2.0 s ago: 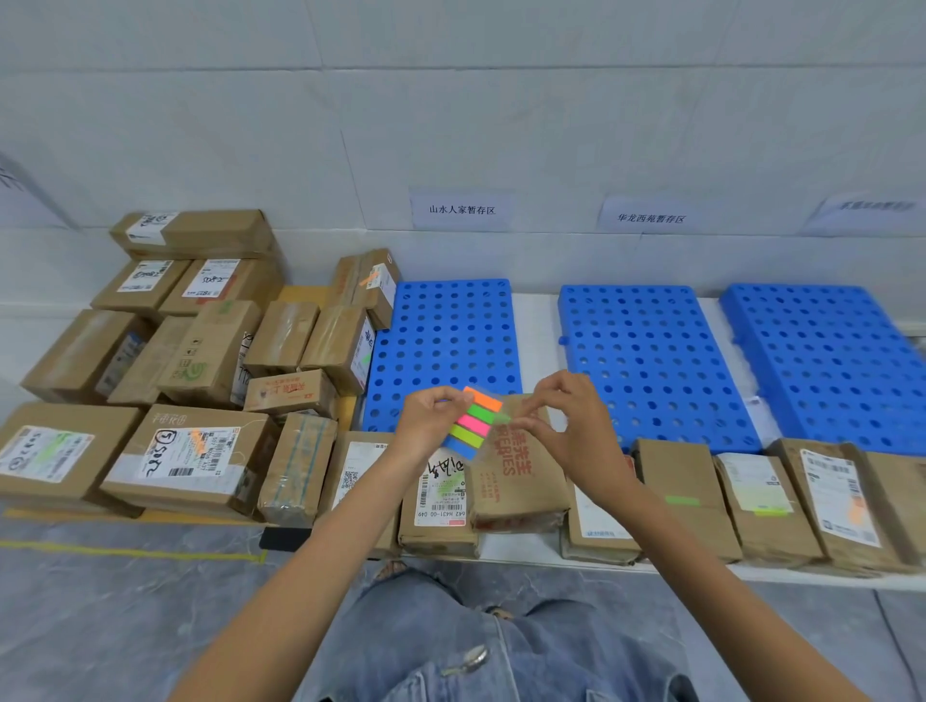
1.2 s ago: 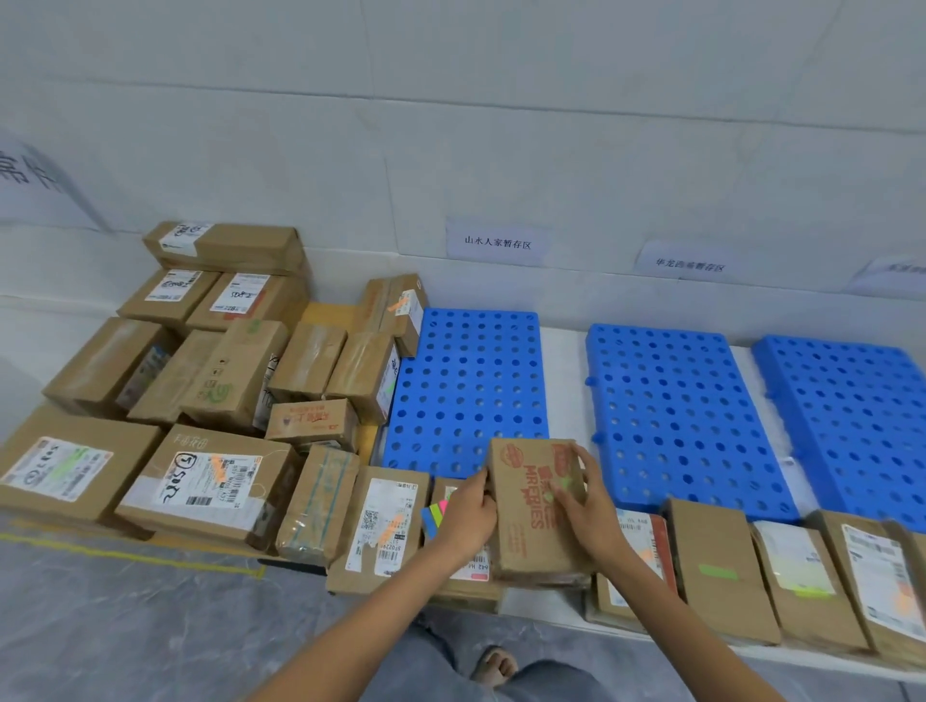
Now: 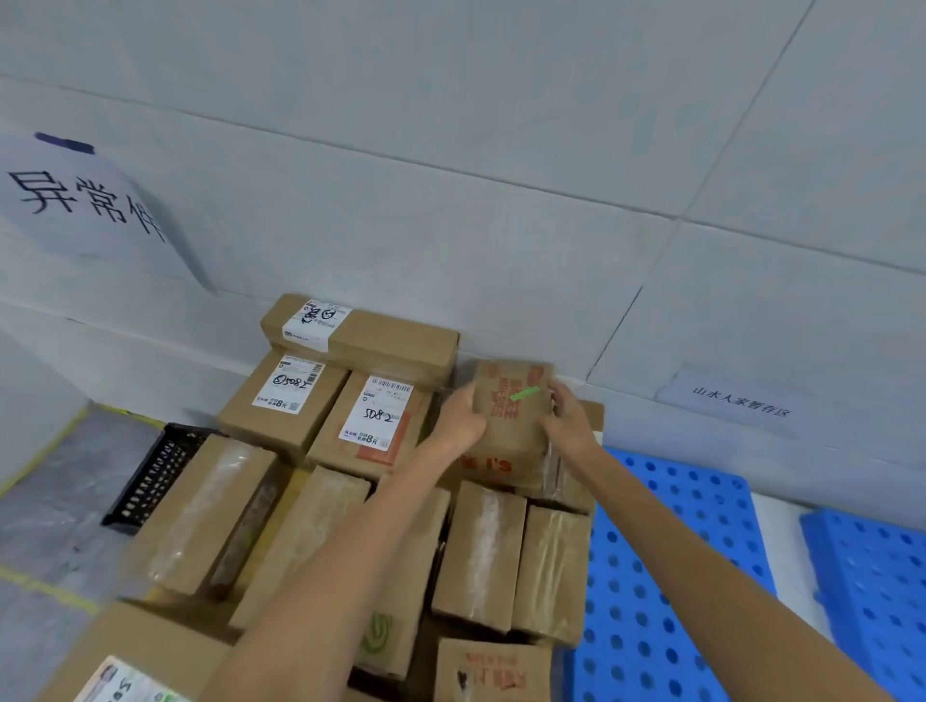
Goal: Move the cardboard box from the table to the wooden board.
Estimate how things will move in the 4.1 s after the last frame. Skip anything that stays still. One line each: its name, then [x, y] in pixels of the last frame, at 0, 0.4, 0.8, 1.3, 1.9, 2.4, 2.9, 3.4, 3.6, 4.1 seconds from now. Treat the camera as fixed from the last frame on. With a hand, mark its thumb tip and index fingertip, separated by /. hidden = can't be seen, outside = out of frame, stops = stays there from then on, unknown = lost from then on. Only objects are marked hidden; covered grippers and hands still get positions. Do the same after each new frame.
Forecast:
cardboard box with red lettering: [511, 420] [463, 420] stops
long narrow cardboard box: [362, 340] [362, 340] [356, 340] [445, 338] outside outside outside outside stops
left hand: [484, 409]/[490, 382] [424, 379]/[439, 355] [278, 335]/[263, 326] [318, 316]/[298, 309] outside outside outside outside outside outside
right hand: [544, 423]/[544, 383] [507, 408]/[501, 391] [439, 361]/[442, 349] [571, 343]/[576, 342] outside outside outside outside outside outside

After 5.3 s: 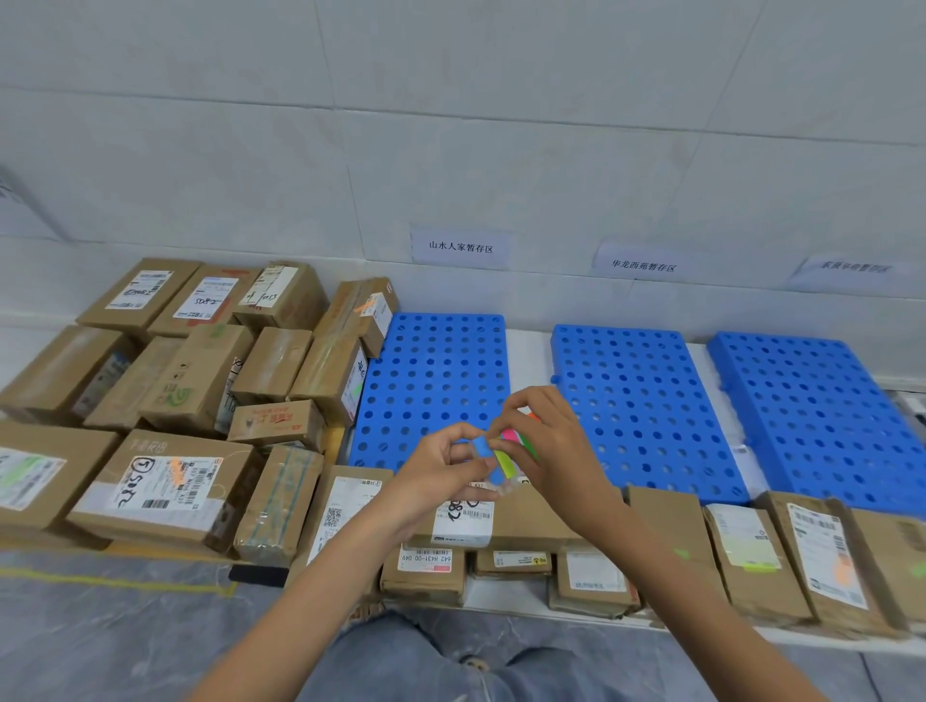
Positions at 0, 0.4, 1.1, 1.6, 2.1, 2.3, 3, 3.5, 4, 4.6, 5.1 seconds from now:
pad of colorful sticky flags: [509, 453] [498, 451] [484, 466] [377, 484] [389, 497] [371, 508] stops
long narrow cardboard box: [503, 520] [503, 520] [503, 520] [503, 520] [503, 520] [510, 514] [430, 384] [222, 263] [290, 239] [249, 224] [249, 224]
cardboard box with red patch and white label: [205, 301] [205, 301] [205, 301] [205, 301] [205, 301] [205, 301] [205, 301] [205, 301] [205, 301] [205, 296] [181, 271]
left hand: [498, 461]/[498, 448] [491, 459]/[490, 450] [468, 435]/[473, 455] [358, 476]/[361, 484] [389, 492]/[390, 475] [421, 493]/[423, 487] [344, 372]/[327, 363] [145, 254]/[171, 266] [183, 254]/[198, 253] [170, 310]/[180, 304] [155, 279]/[160, 272]
right hand: [496, 433]/[495, 432] [494, 438]/[487, 428] [469, 448]/[472, 448] [509, 486]/[512, 490] [492, 511]/[522, 495] [514, 488]/[528, 488] [559, 375]/[564, 362] [366, 277]/[374, 296] [365, 237]/[376, 255] [212, 279]/[203, 279] [190, 276]/[198, 268]

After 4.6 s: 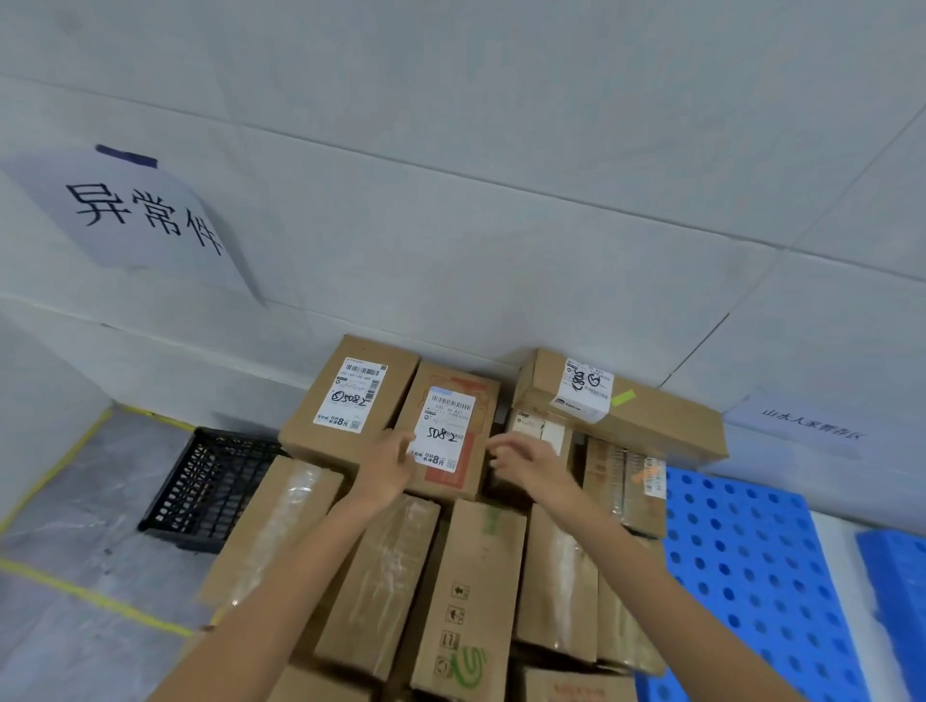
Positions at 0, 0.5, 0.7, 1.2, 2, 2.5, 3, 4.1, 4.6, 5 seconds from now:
cardboard box with red patch and white label: [446, 431] [448, 419] [460, 412] outside outside outside outside outside outside outside
left hand: [409, 456]/[417, 442] [414, 428]/[416, 414] [416, 429]/[421, 400] outside outside outside outside outside outside outside
right hand: [503, 452]/[487, 447] [475, 445]/[471, 419] [498, 445]/[480, 402] outside outside outside outside outside outside outside

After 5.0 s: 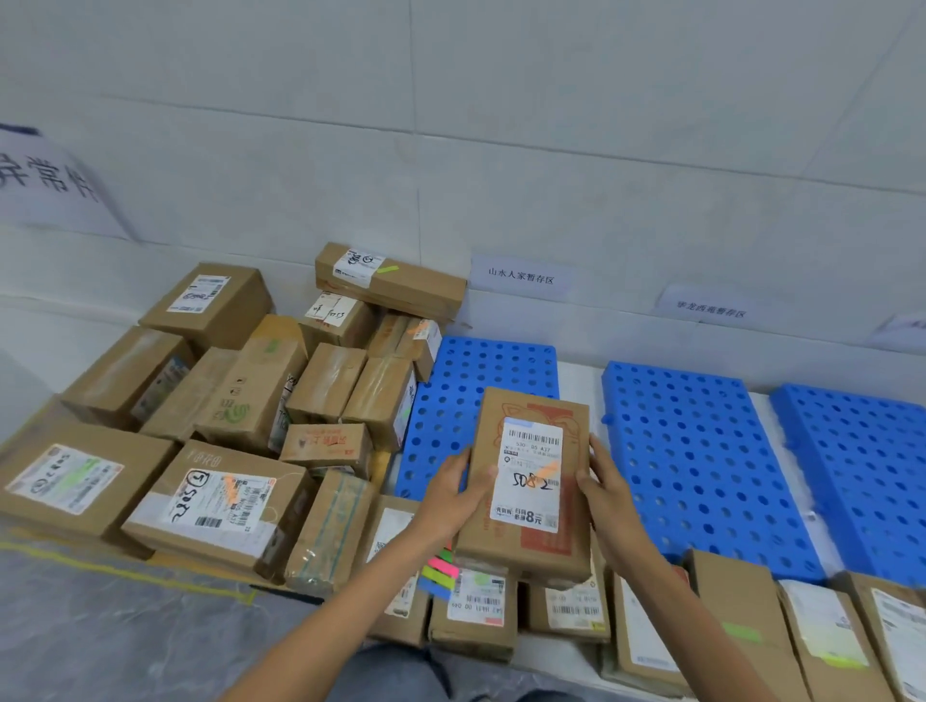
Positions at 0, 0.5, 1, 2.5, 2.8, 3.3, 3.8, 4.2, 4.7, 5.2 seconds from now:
pad of colorful sticky flags: [438, 575] [438, 575] [438, 575] [438, 575] [438, 575] [438, 575] [444, 557] [449, 517] [516, 502] [518, 535]
cardboard box with red patch and white label: [527, 483] [299, 257] [230, 268] [265, 310] stops
plain cardboard box with circled number on label: [207, 304] [207, 304] [207, 304] [142, 228] [238, 249] [529, 489] [557, 553] [559, 565] [581, 610] [581, 610]
left hand: [499, 463]/[485, 446] [271, 264]/[275, 249] [205, 240]/[216, 245] [102, 225]/[94, 219] [206, 265]/[188, 259] [497, 510]/[476, 494] [456, 575]/[426, 538] [450, 519]/[445, 519] [523, 486]/[526, 477] [525, 504]/[531, 502]
right hand: [578, 463]/[584, 430] [341, 277]/[374, 231] [256, 248]/[273, 251] [172, 240]/[159, 219] [279, 267]/[274, 237] [566, 507]/[562, 482] [586, 567]/[586, 540] [598, 562]/[593, 535] [540, 500]/[535, 466] [539, 503]/[539, 504]

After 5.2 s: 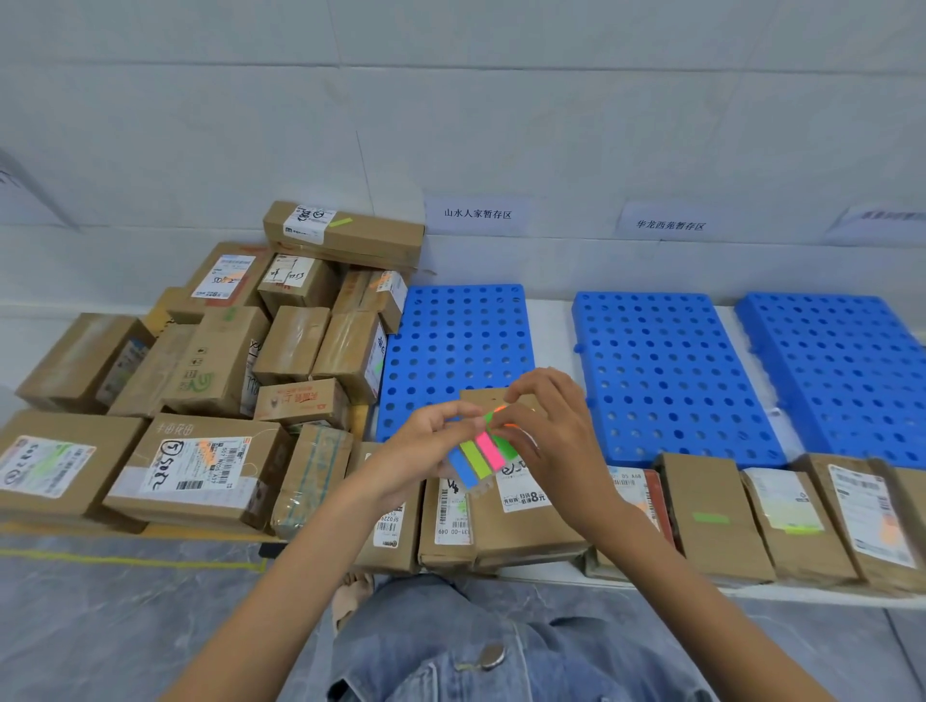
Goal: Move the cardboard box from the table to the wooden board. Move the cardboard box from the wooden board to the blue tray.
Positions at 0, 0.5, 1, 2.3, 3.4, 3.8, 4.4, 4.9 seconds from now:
pad of colorful sticky flags: [485, 452] [411, 477] [417, 506] [578, 387] [566, 392] stops
plain cardboard box with circled number on label: [522, 492] [522, 492] [521, 474] [523, 467] [485, 341] [445, 327] [431, 298] [427, 302]
left hand: [487, 420]/[494, 420] [405, 445]/[415, 454] [413, 479]/[417, 477] [481, 349]/[487, 347] [467, 322]/[433, 283] [443, 346]/[425, 315] [419, 314]/[408, 285] [395, 381]/[394, 353]
right hand: [498, 416]/[498, 417] [523, 440]/[528, 442] [515, 454]/[539, 410] [594, 383]/[593, 385] [513, 332]/[521, 293] [461, 345]/[473, 317] [444, 321]/[457, 288] [493, 364]/[494, 349]

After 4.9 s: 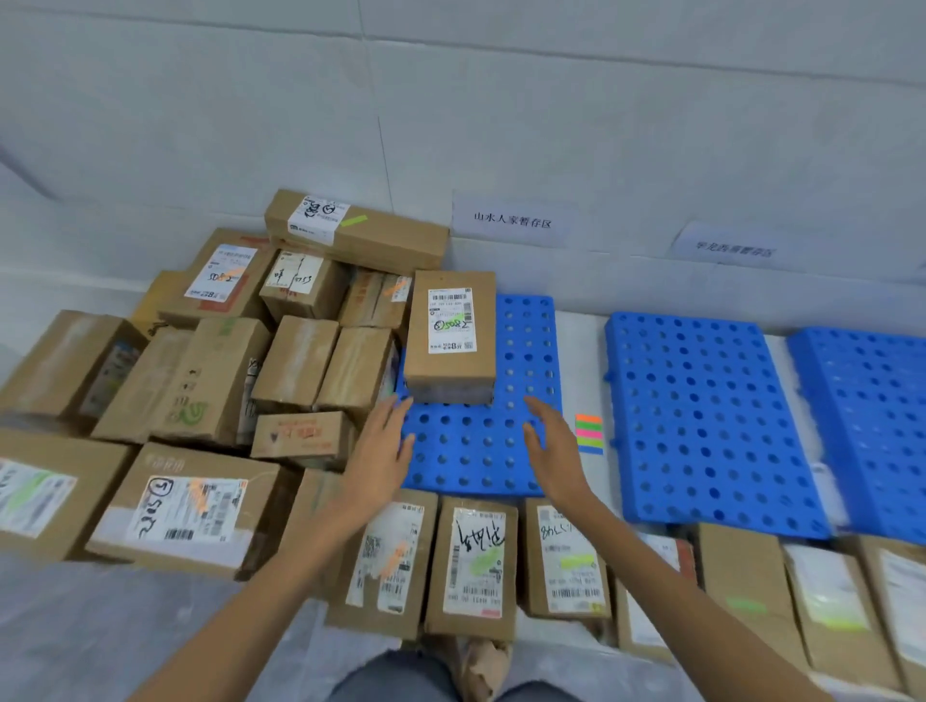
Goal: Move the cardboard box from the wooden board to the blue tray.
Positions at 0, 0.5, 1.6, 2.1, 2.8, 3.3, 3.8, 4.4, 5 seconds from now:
long narrow cardboard box: [356, 232] [356, 232] [356, 232] [356, 232] [356, 232] [356, 232] [356, 232] [345, 216] [530, 258]
small cardboard box with handwritten Chinese label: [475, 566] [475, 561] [496, 452] [543, 352] [545, 314] [524, 334] stops
left hand: [410, 433]/[409, 397] [463, 599]/[471, 568] [459, 455]/[424, 413] [495, 365]/[436, 331] [512, 308]/[493, 304] [482, 324]/[456, 295] [358, 249]/[348, 226] [246, 202]/[238, 207] [403, 226]/[405, 213]
right hand: [523, 424]/[524, 401] [507, 607]/[494, 578] [564, 498]/[577, 458] [577, 383]/[583, 376] [563, 312]/[577, 302] [549, 338]/[564, 310] [504, 267]/[499, 243] [441, 221]/[436, 203] [667, 274]/[663, 253]

